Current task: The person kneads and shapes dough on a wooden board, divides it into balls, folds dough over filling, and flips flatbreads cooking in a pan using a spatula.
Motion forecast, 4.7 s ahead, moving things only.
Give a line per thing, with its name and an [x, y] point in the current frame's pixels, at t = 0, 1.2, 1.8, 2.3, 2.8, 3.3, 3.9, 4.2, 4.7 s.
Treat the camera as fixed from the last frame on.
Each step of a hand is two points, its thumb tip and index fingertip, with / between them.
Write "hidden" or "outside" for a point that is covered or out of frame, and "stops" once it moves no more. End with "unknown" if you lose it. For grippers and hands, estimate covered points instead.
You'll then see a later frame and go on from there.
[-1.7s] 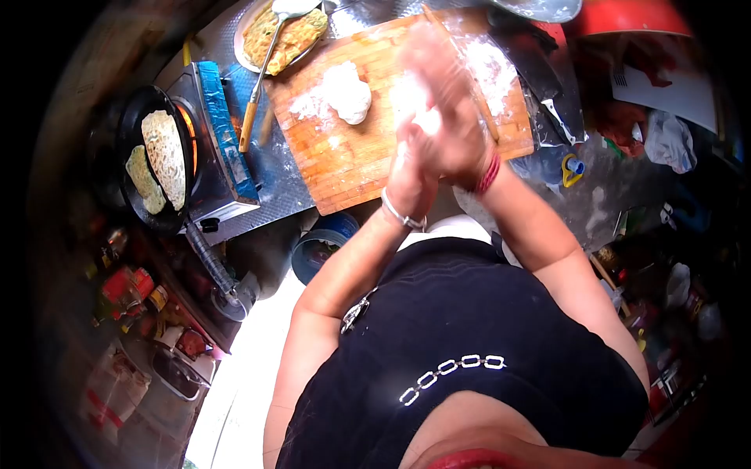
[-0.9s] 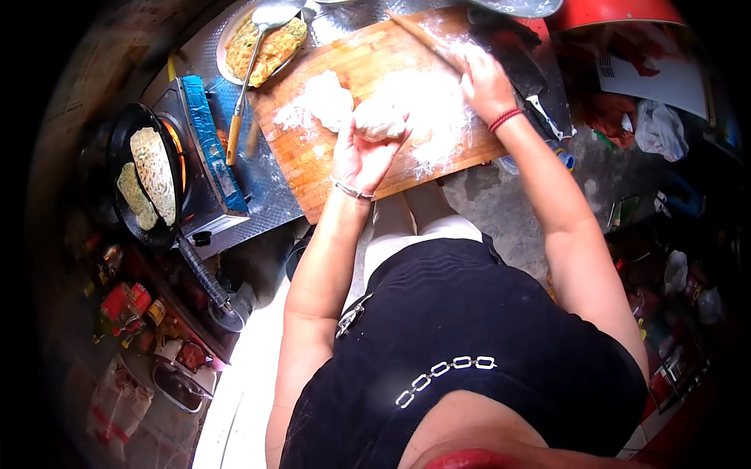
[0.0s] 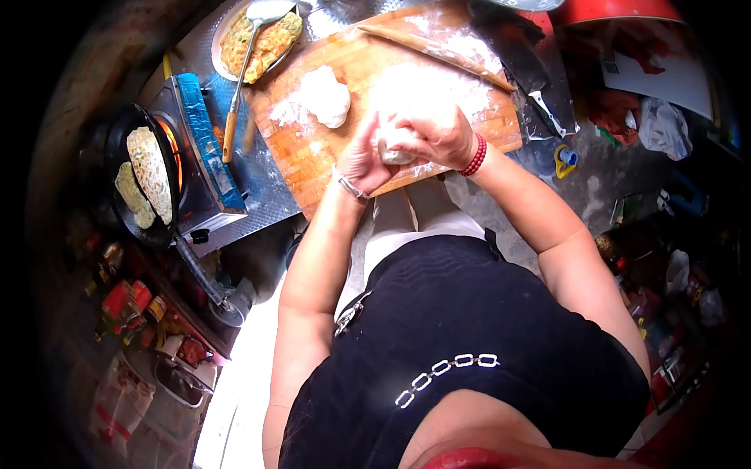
wooden rolling pin: [437, 54] [437, 54] [437, 54] [437, 54] [455, 22] [467, 3] [472, 9] stops
smooth white dough ball: [397, 143] [339, 156] [353, 148] [365, 141] [365, 141] [365, 141] [391, 105] [473, 66] [464, 59]
small dough scrap: hidden [412, 72] [359, 134] [333, 168] [316, 157] [304, 148] [309, 146] [323, 157] [330, 146]
left hand: [376, 111]/[412, 111] [348, 175]/[336, 147] [305, 131]/[336, 111] [327, 135]/[337, 131] [322, 141]/[317, 135] [323, 138]/[309, 140] [319, 146]/[309, 137] [326, 156]/[322, 141] [339, 141]/[327, 134]
right hand: [394, 143]/[403, 120] [433, 37]/[398, 48] [325, 170]/[328, 155] [405, 130]/[406, 78] [472, 99]/[477, 84] [483, 21]/[483, 16] [390, 107]/[382, 97] [462, 73]/[457, 70] [431, 110]/[430, 83]

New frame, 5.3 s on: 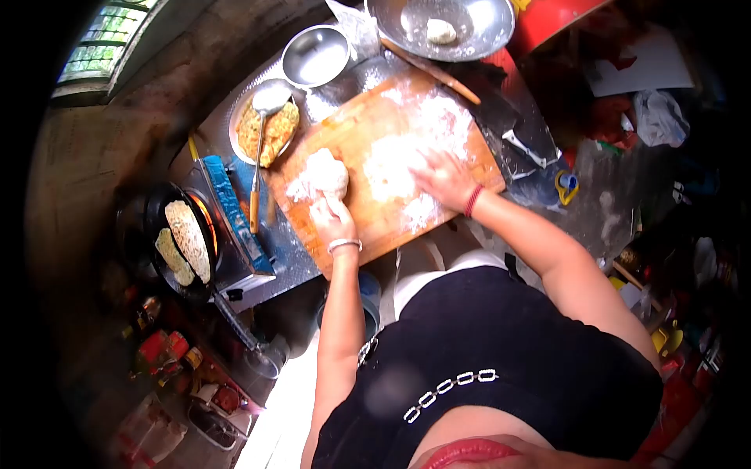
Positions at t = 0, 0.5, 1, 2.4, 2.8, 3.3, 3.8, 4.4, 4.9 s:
large white dough lump: [327, 175] [327, 175] [327, 175] [357, 424] [406, 447] [491, 431] [560, 412] [554, 418] [553, 415]
small dough scrap: [325, 211] [333, 218] [342, 225] hidden hidden hidden hidden hidden hidden
left hand: [338, 202]/[328, 200] [327, 191]/[324, 180] [331, 223]/[328, 219] [364, 444]/[353, 441] outside/[410, 454] [492, 448]/[489, 447] [564, 430]/[559, 428] [581, 405]/[578, 399] [593, 380]/[595, 371]
right hand: [421, 180]/[410, 164] [474, 162]/[472, 153] [378, 191]/[373, 160] [372, 443]/[355, 445] [417, 455]/[411, 460] [497, 442]/[503, 450] [565, 419]/[565, 430] [561, 422]/[554, 430] [555, 428]/[554, 427]

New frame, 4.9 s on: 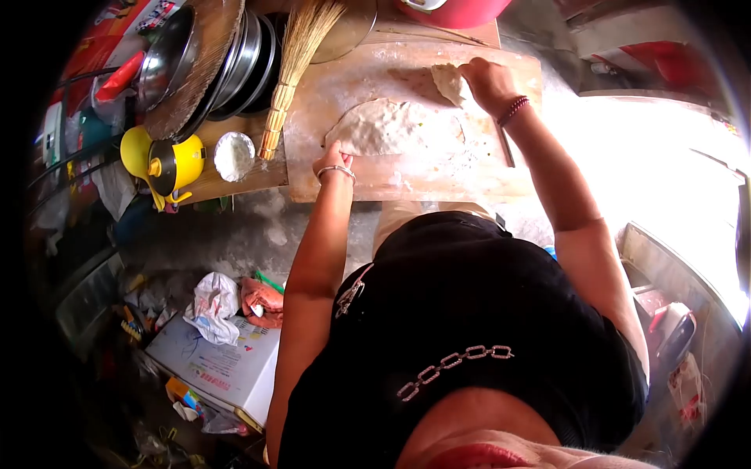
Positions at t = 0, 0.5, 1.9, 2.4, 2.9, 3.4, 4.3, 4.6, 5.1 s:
large white dough lump: [449, 82] [444, 85] [444, 85] [444, 85] [444, 85] [444, 85] [456, 113] [442, 122] [424, 148]
folded half-moon raw flatbread: [391, 128] [390, 128] [307, 130] stops
left hand: [335, 139]/[329, 150] [344, 126]/[333, 133] [243, 151]/[235, 147] [243, 150]/[243, 146] [414, 133]/[411, 110] [435, 182]/[437, 159] [446, 95]/[453, 92] [446, 113]/[448, 105] [441, 171]/[448, 156]
right hand: [467, 74]/[468, 73] [435, 100]/[432, 93] [360, 129]/[353, 114] [429, 152]/[430, 143] [483, 136]/[484, 131] [495, 147]/[495, 140] [455, 124]/[452, 107] [432, 143]/[454, 118] [423, 167]/[430, 151]

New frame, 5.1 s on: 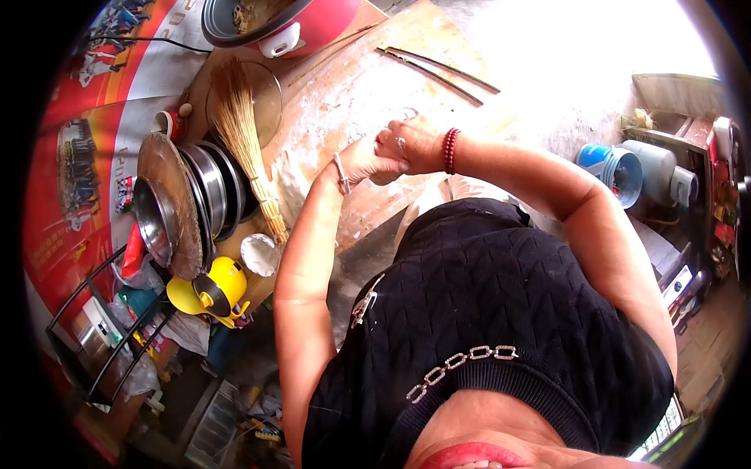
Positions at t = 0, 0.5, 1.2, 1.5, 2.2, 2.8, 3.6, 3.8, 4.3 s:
large white dough lump: [385, 150] [401, 139] [381, 136] [378, 138] [433, 49] [358, 137] [331, 150] stops
round white dough portion: hidden hidden hidden hidden hidden hidden [374, 137] [359, 121] [370, 117]
left hand: [404, 161]/[406, 142] [409, 167]/[387, 118] [374, 139]/[367, 125] [366, 137]/[364, 135] [342, 131]/[311, 124] [308, 132]/[339, 117] [374, 126]/[382, 107] [369, 118]/[364, 111] [406, 120]/[381, 93]
right hand: [392, 167]/[389, 150] [405, 163]/[412, 152] [384, 159]/[389, 147] [386, 153]/[390, 149] [400, 37]/[386, 41] [352, 129]/[333, 102] [356, 144]/[334, 112] [394, 89]/[381, 65] [469, 132]/[465, 121]

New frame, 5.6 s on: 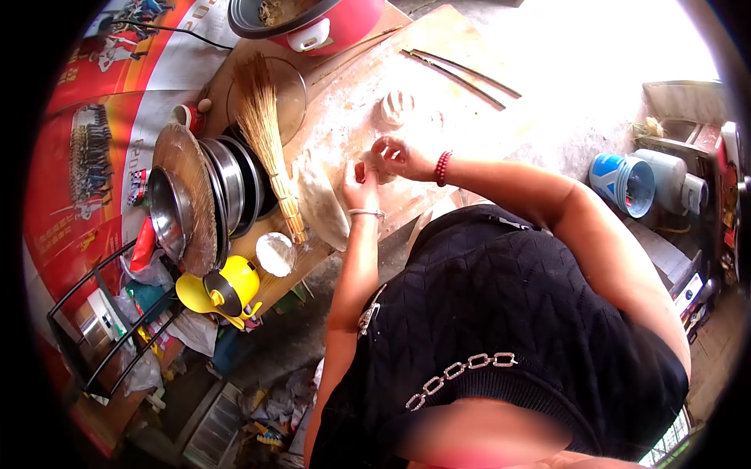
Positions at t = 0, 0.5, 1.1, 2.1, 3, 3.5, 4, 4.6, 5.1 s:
large white dough lump: [379, 164] [399, 111] [647, 28] hidden hidden hidden hidden hidden hidden
left hand: [371, 165]/[367, 159] [357, 105]/[384, 83] outside unknown
right hand: [383, 159]/[377, 147] [398, 106]/[389, 89] [667, 65]/[652, 15] unknown

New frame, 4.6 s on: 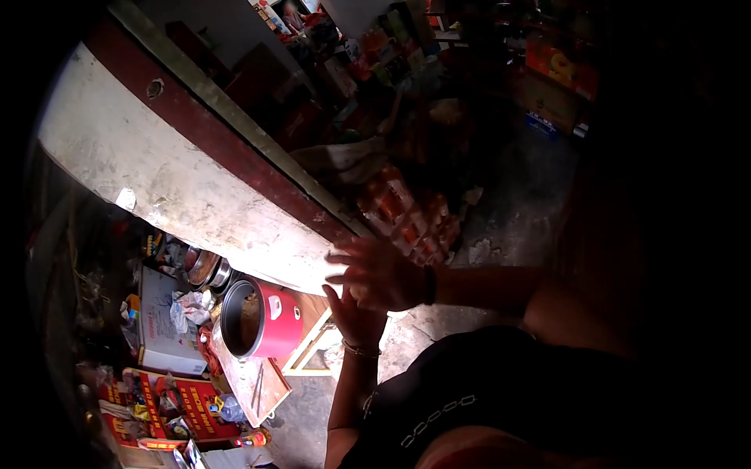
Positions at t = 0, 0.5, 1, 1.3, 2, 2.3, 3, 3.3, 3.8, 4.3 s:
large white dough lump: hidden hidden hidden hidden hidden [380, 306] [395, 299] [360, 322] [281, 396] [248, 393]
left hand: [328, 283]/[356, 256] [360, 288]/[368, 265] [354, 290]/[377, 263] [361, 286]/[382, 257] [351, 284]/[383, 253] [338, 290]/[375, 260] [353, 299]/[391, 282] [363, 333]/[362, 312] [283, 412]/[282, 407] [262, 443]/[264, 440]
right hand: [357, 308]/[333, 288] [371, 309]/[350, 278] [378, 335]/[355, 310] [372, 329]/[349, 291] [371, 350]/[345, 297] [368, 302]/[349, 274] [388, 299]/[389, 272] [364, 323]/[355, 287] [278, 394]/[281, 391] [242, 394]/[245, 388]

